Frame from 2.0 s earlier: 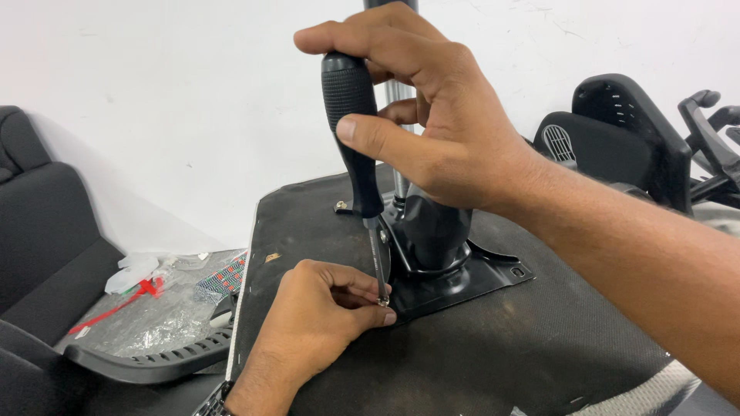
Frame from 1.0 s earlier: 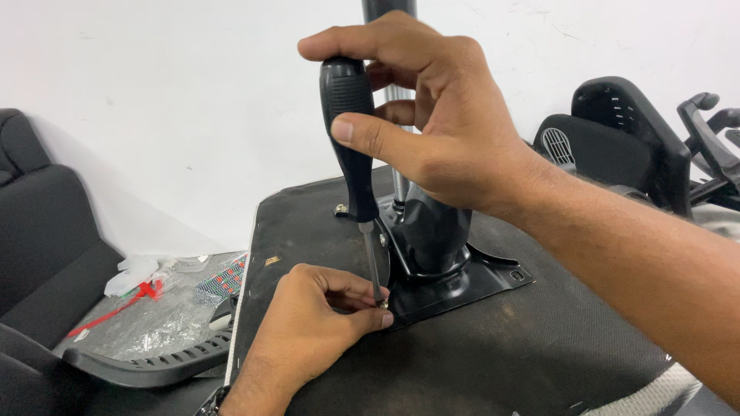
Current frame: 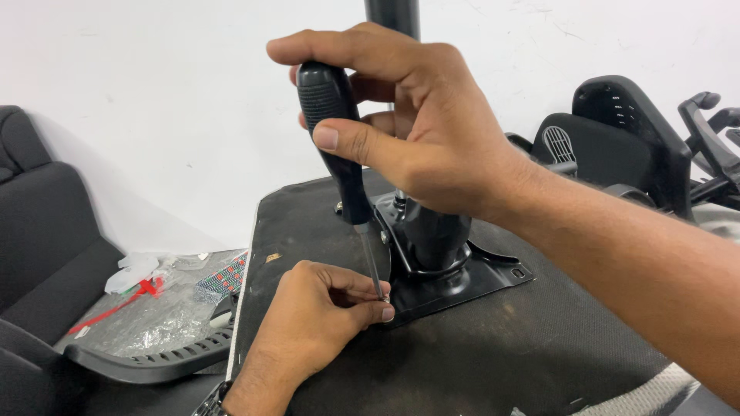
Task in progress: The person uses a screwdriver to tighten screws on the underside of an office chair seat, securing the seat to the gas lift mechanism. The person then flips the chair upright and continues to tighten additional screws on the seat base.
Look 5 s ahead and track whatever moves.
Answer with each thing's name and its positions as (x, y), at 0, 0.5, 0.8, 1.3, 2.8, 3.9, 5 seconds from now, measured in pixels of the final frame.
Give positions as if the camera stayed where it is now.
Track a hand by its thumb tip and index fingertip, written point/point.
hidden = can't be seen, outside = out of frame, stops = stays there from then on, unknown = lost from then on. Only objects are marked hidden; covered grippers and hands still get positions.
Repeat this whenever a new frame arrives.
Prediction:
black-handled screwdriver: (349, 181) (364, 177) (369, 177) (361, 178) (358, 179) (352, 180) (347, 185)
right hand: (326, 136)/(295, 66) (335, 137)/(314, 66) (343, 140)/(321, 67) (336, 123)/(313, 60) (326, 128)/(311, 53) (335, 136)/(310, 65) (321, 150)/(292, 75)

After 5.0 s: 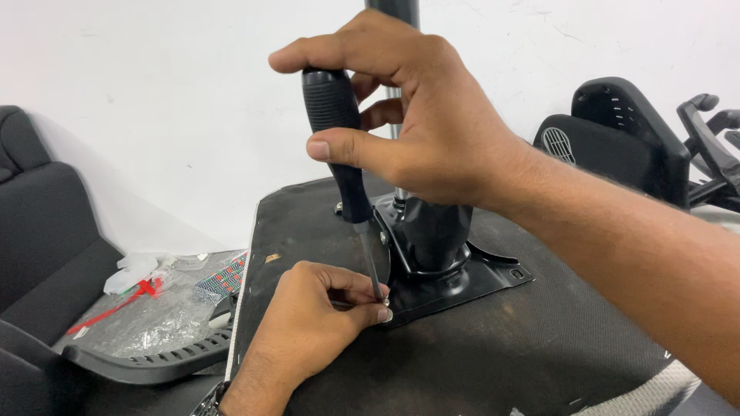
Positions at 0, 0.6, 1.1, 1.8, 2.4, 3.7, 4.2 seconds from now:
black-handled screwdriver: (349, 184) (354, 182) (364, 179) (371, 178) (364, 176) stops
left hand: (392, 308)/(382, 302) (388, 313)/(384, 288) (390, 313)/(379, 293) (359, 283)/(375, 291) (363, 300)/(373, 285) (394, 312)/(380, 297) (391, 315)/(381, 295)
right hand: (323, 149)/(294, 73) (315, 142)/(303, 67) (329, 126)/(318, 55) (356, 100)/(341, 62) (347, 103)/(318, 55) (324, 141)/(316, 65) (329, 154)/(321, 63)

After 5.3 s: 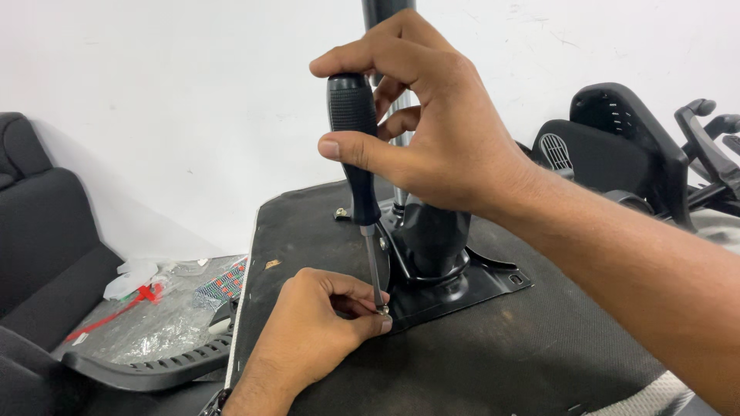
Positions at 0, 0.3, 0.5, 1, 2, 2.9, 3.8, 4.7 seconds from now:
black-handled screwdriver: (363, 190) (360, 192) (359, 191) (360, 188) (357, 190) (362, 191) (339, 197) (362, 193)
left hand: (391, 320)/(382, 304) (391, 320)/(382, 309) (392, 319)/(382, 306) (392, 318)/(384, 303) (396, 318)/(385, 301) (393, 320)/(381, 304) (392, 317)/(379, 314) (388, 325)/(376, 318)
right hand: (329, 147)/(319, 80) (326, 147)/(312, 87) (320, 153)/(317, 91) (308, 148)/(328, 83) (336, 154)/(312, 79) (323, 135)/(320, 80) (333, 159)/(291, 83) (322, 171)/(323, 79)

